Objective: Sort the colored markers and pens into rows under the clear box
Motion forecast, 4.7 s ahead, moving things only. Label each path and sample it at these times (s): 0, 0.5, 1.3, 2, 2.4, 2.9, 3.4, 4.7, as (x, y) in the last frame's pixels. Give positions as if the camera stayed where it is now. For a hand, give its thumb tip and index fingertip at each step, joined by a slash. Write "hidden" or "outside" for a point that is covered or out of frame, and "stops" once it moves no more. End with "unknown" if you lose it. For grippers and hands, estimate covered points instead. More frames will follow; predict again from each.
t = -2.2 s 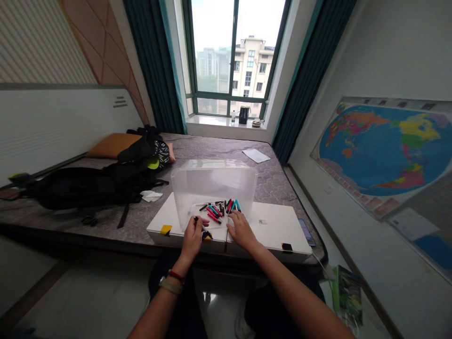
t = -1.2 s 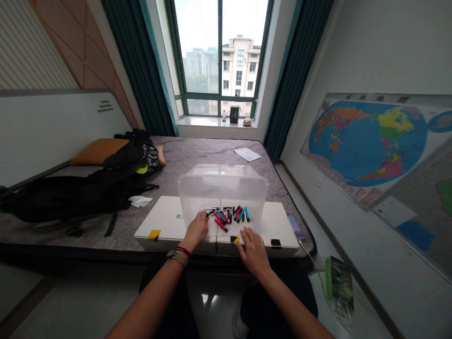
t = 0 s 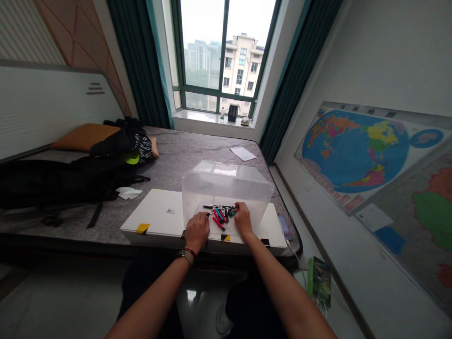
left hand: (207, 218)/(208, 214) (208, 219)/(209, 215) (207, 219)/(209, 215) (207, 218)/(208, 215) (208, 218)/(208, 214) (211, 214)/(212, 210) (218, 214)/(219, 205) (218, 214)/(221, 206)
right hand: (239, 210)/(234, 204) (241, 212)/(235, 205) (220, 225)/(221, 210) (219, 210)/(216, 211) (216, 211)/(217, 209) (216, 208)/(216, 209) (221, 208)/(222, 207) (220, 209)/(220, 208)

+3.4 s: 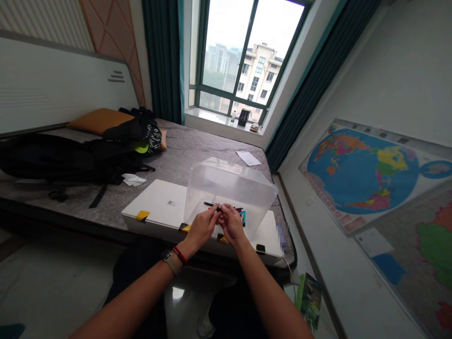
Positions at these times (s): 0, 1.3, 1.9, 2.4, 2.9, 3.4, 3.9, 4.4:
white pen with black grip: (218, 210) (217, 211) (219, 212) (218, 215) (218, 216) (218, 218) (155, 208) (173, 203)
left hand: (219, 213)/(220, 204) (219, 213)/(223, 206) (220, 216)/(224, 209) (219, 221)/(223, 214) (220, 222)/(222, 216) (219, 224)/(223, 218) (164, 196)/(164, 198) (182, 199)/(176, 199)
right hand: (223, 207)/(224, 207) (222, 208)/(222, 208) (224, 211)/(222, 213) (221, 215)/(222, 218) (221, 214)/(225, 224) (221, 216)/(224, 226) (210, 222)/(210, 231) (206, 225)/(208, 234)

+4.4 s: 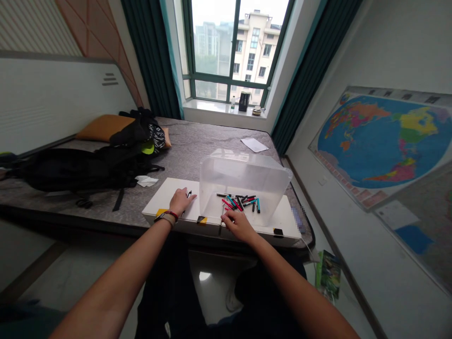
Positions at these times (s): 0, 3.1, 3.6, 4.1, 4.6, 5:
right hand: (223, 216)/(226, 225) (117, 217)/(116, 214) (110, 218)/(117, 216) (128, 242)/(127, 242) (184, 242)/(182, 243) (219, 229)/(217, 231)

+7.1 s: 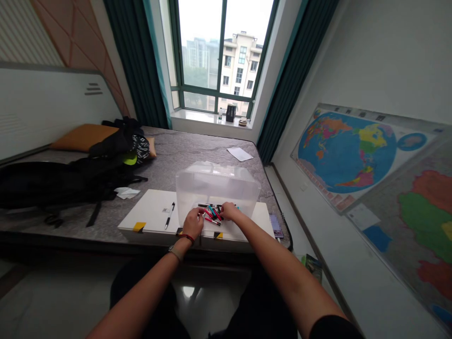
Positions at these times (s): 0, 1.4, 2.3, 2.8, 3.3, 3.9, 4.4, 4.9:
left hand: (200, 216)/(205, 213) (205, 219)/(210, 215) (206, 219)/(209, 218) (205, 219)/(209, 218) (205, 218)/(210, 216) (210, 206)/(213, 204) (207, 206)/(211, 206) (217, 202)/(218, 201)
right hand: (221, 217)/(221, 216) (218, 215)/(218, 215) (216, 213)/(217, 212) (222, 203)/(221, 203) (227, 209)/(226, 209) (230, 208)/(226, 202) (230, 212)/(226, 207) (236, 215)/(234, 214)

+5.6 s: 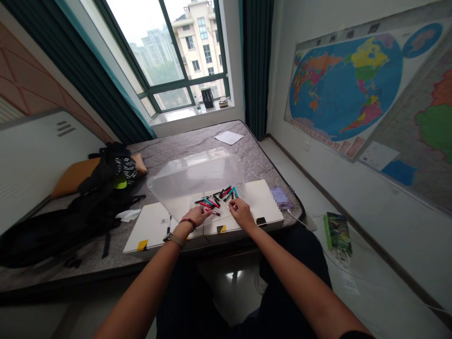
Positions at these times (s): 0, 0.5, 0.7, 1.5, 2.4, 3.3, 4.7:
left hand: (211, 211)/(204, 218) (220, 205)/(215, 202) (223, 202)/(216, 205) (220, 207)/(218, 205) (220, 211)/(216, 210) (220, 212)/(219, 213) (222, 213)/(219, 213)
right hand: (231, 206)/(229, 205) (231, 206)/(229, 206) (231, 206)/(229, 206) (230, 206)/(226, 205) (227, 208)/(225, 207) (226, 206)/(230, 215) (227, 207)/(228, 211)

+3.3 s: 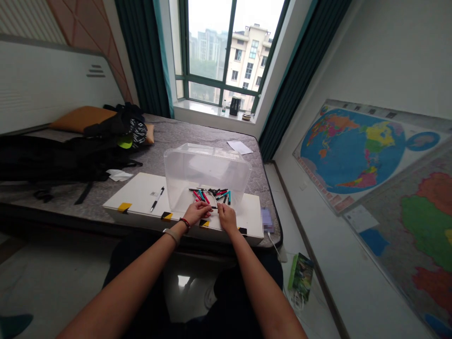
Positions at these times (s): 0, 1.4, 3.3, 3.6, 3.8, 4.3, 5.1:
left hand: (212, 207)/(209, 207) (213, 208)/(210, 207) (195, 193)/(193, 193) (197, 193)/(194, 193) (198, 193)/(195, 193) (193, 192)/(195, 194) (197, 194)/(198, 195)

